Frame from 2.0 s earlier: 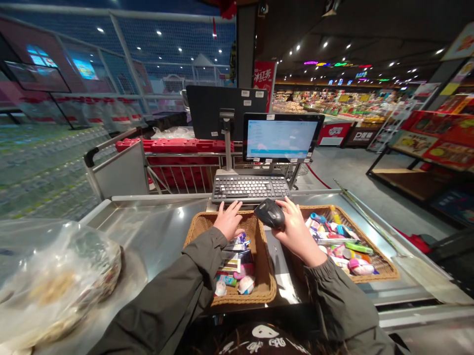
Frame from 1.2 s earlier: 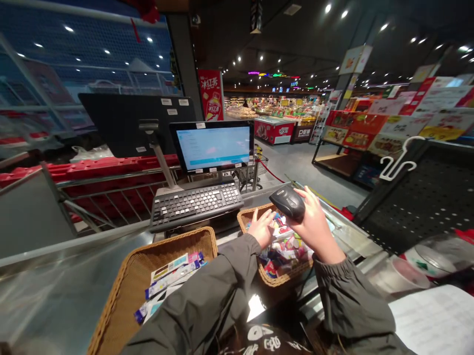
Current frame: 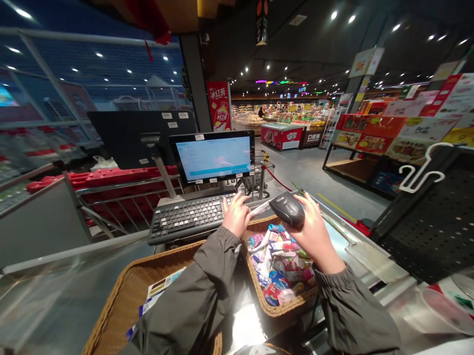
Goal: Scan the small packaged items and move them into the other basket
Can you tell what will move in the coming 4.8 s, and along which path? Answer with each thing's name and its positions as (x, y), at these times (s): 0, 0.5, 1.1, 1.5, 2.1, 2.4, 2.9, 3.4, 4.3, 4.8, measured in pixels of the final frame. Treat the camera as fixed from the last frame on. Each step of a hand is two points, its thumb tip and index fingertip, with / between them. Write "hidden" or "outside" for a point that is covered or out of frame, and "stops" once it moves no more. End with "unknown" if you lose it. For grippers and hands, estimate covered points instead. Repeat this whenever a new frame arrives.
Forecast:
black handheld barcode scanner: (287, 210) (254, 217) (235, 225) (228, 229) (209, 240) (199, 245) (189, 258) (186, 268) (298, 222) (310, 211)
white and blue candy stick pack: (258, 209) (227, 201) (210, 204) (204, 206) (185, 228) (173, 255) (174, 301) (176, 304) hidden hidden
left hand: (251, 213)/(250, 218) (217, 208)/(215, 213) (198, 211)/(197, 217) (188, 217)/(187, 222) (165, 242)/(164, 247) (155, 266)/(154, 272) (154, 311)/(154, 314) (159, 324)/(164, 314) (276, 258)/(277, 245) (293, 245)/(292, 244)
right hand: (288, 223)/(287, 206) (258, 232)/(255, 214) (242, 240)/(235, 222) (235, 246)/(229, 227) (217, 257)/(210, 241) (207, 263)/(201, 246) (199, 274)/(191, 258) (199, 284)/(188, 266) (297, 238)/(297, 217) (311, 226)/(310, 208)

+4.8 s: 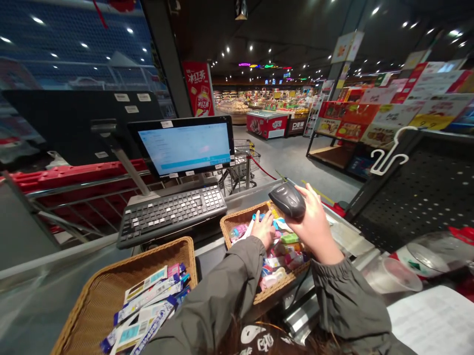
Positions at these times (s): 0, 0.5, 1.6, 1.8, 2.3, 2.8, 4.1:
black handheld barcode scanner: (287, 200) (282, 202) (229, 212) (215, 219) (205, 224) (202, 228) (171, 254)
pink candy stick pack: hidden (259, 228) (190, 206) (178, 203) (171, 205) (169, 212) (166, 278)
left hand: (274, 233)/(274, 232) (258, 231)/(253, 229) (171, 217)/(165, 216) (156, 216)/(150, 215) (147, 220)/(140, 219) (143, 225)/(138, 225) (144, 287)/(136, 292)
right hand: (289, 215)/(288, 197) (283, 217)/(283, 197) (233, 229)/(229, 210) (221, 235)/(215, 219) (211, 242)/(203, 221) (209, 247)/(202, 226) (178, 273)/(172, 252)

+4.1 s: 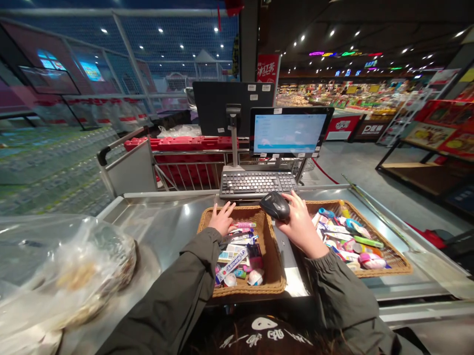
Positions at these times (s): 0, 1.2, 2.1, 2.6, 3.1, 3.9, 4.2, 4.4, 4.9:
black handheld barcode scanner: (276, 206) (374, 211) (381, 203) (363, 198) (344, 184) (298, 191) (294, 194) (292, 194) (290, 196)
white and blue candy stick pack: hidden hidden hidden (331, 211) (303, 177) (276, 173) (274, 173) (272, 174) (266, 178)
left hand: (236, 227)/(230, 228) (326, 224)/(322, 217) (337, 224)/(337, 223) (320, 205)/(317, 208) (291, 178)/(288, 181) (266, 175)/(262, 178) (262, 176)/(260, 179) (262, 176)/(257, 180) (254, 181)/(252, 184)
right hand: (281, 221)/(276, 205) (372, 224)/(377, 202) (382, 215)/(386, 198) (362, 209)/(366, 195) (340, 197)/(343, 178) (305, 207)/(299, 190) (301, 209)/(295, 192) (299, 210)/(292, 192) (296, 212)/(290, 196)

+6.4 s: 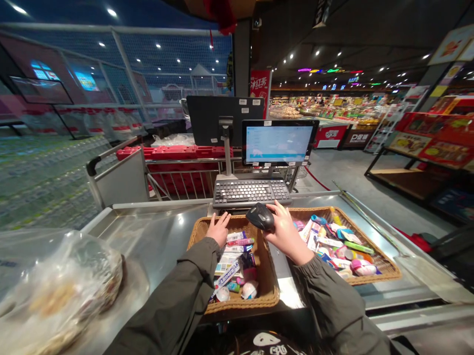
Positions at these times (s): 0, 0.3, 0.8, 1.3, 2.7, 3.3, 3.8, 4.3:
black handheld barcode scanner: (261, 218) (271, 216) (342, 209) (364, 208) (327, 197) (294, 202) (288, 205) (283, 207)
white and blue candy stick pack: hidden hidden hidden hidden (293, 189) (269, 181) (264, 180) (259, 184)
left hand: (225, 235)/(226, 237) (250, 231)/(248, 226) (312, 239)/(311, 230) (332, 241)/(337, 235) (281, 189)/(280, 190) (256, 184)/(254, 186) (251, 184)/(249, 185) (247, 188)/(244, 189)
right hand: (268, 231)/(261, 218) (280, 230)/(273, 216) (343, 223)/(344, 205) (365, 221)/(365, 205) (328, 210)/(327, 197) (301, 218)/(294, 201) (294, 220)/(288, 204) (290, 222)/(284, 206)

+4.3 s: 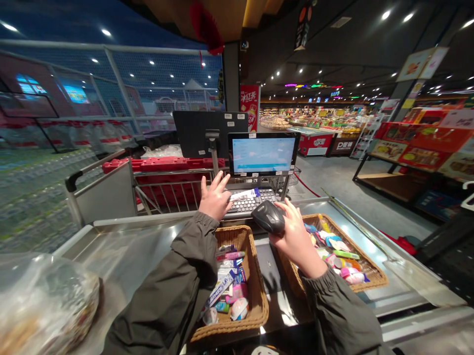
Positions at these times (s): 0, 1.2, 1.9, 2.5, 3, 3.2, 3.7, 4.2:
black handheld barcode scanner: (268, 218) (238, 232) (250, 230) (312, 217) (329, 212) (329, 210) (329, 209) (333, 207)
white and blue candy stick pack: (244, 195) (221, 251) hidden hidden hidden hidden hidden hidden
white and blue candy stick pack: hidden hidden hidden hidden (307, 236) (306, 237) (304, 235) (303, 209)
left hand: (232, 200)/(230, 201) (208, 254)/(208, 254) (225, 249)/(224, 241) (287, 246)/(285, 242) (306, 246)/(306, 239) (306, 248)/(304, 243) (305, 246)/(302, 237) (297, 216)/(294, 216)
right hand: (275, 233)/(268, 217) (247, 246)/(239, 231) (258, 244)/(250, 227) (314, 231)/(311, 214) (331, 224)/(329, 212) (331, 223)/(329, 210) (331, 221)/(328, 208) (334, 221)/(333, 206)

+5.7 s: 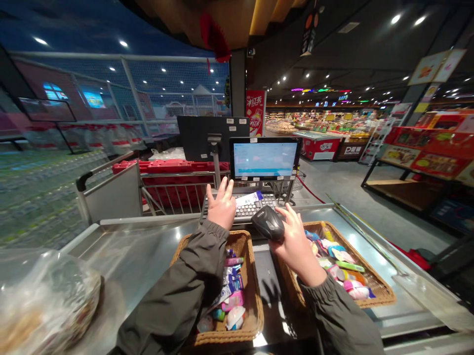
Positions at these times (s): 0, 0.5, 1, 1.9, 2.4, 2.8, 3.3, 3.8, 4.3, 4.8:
black handheld barcode scanner: (268, 224) (259, 229) (247, 233) (237, 237) (283, 227) (327, 222) (333, 216) (336, 216) (334, 214) (321, 210)
white and blue candy stick pack: (248, 198) (239, 202) (223, 221) (214, 274) hidden hidden hidden hidden hidden hidden
yellow candy stick pack: hidden hidden hidden hidden hidden hidden hidden hidden (306, 228) (282, 201)
left hand: (233, 204)/(235, 206) (226, 208)/(228, 211) (211, 231)/(212, 231) (212, 265)/(210, 257) (267, 253)/(264, 244) (308, 251)/(310, 244) (317, 250)/(318, 240) (311, 244)/(309, 242) (293, 225)/(293, 231) (265, 208)/(264, 213)
right hand: (276, 240)/(268, 221) (267, 244)/(260, 227) (253, 248)/(247, 231) (244, 252)/(238, 237) (288, 243)/(284, 227) (329, 236)/(329, 222) (336, 229)/(334, 218) (339, 228)/(338, 218) (335, 226)/(335, 215) (321, 222)/(321, 211)

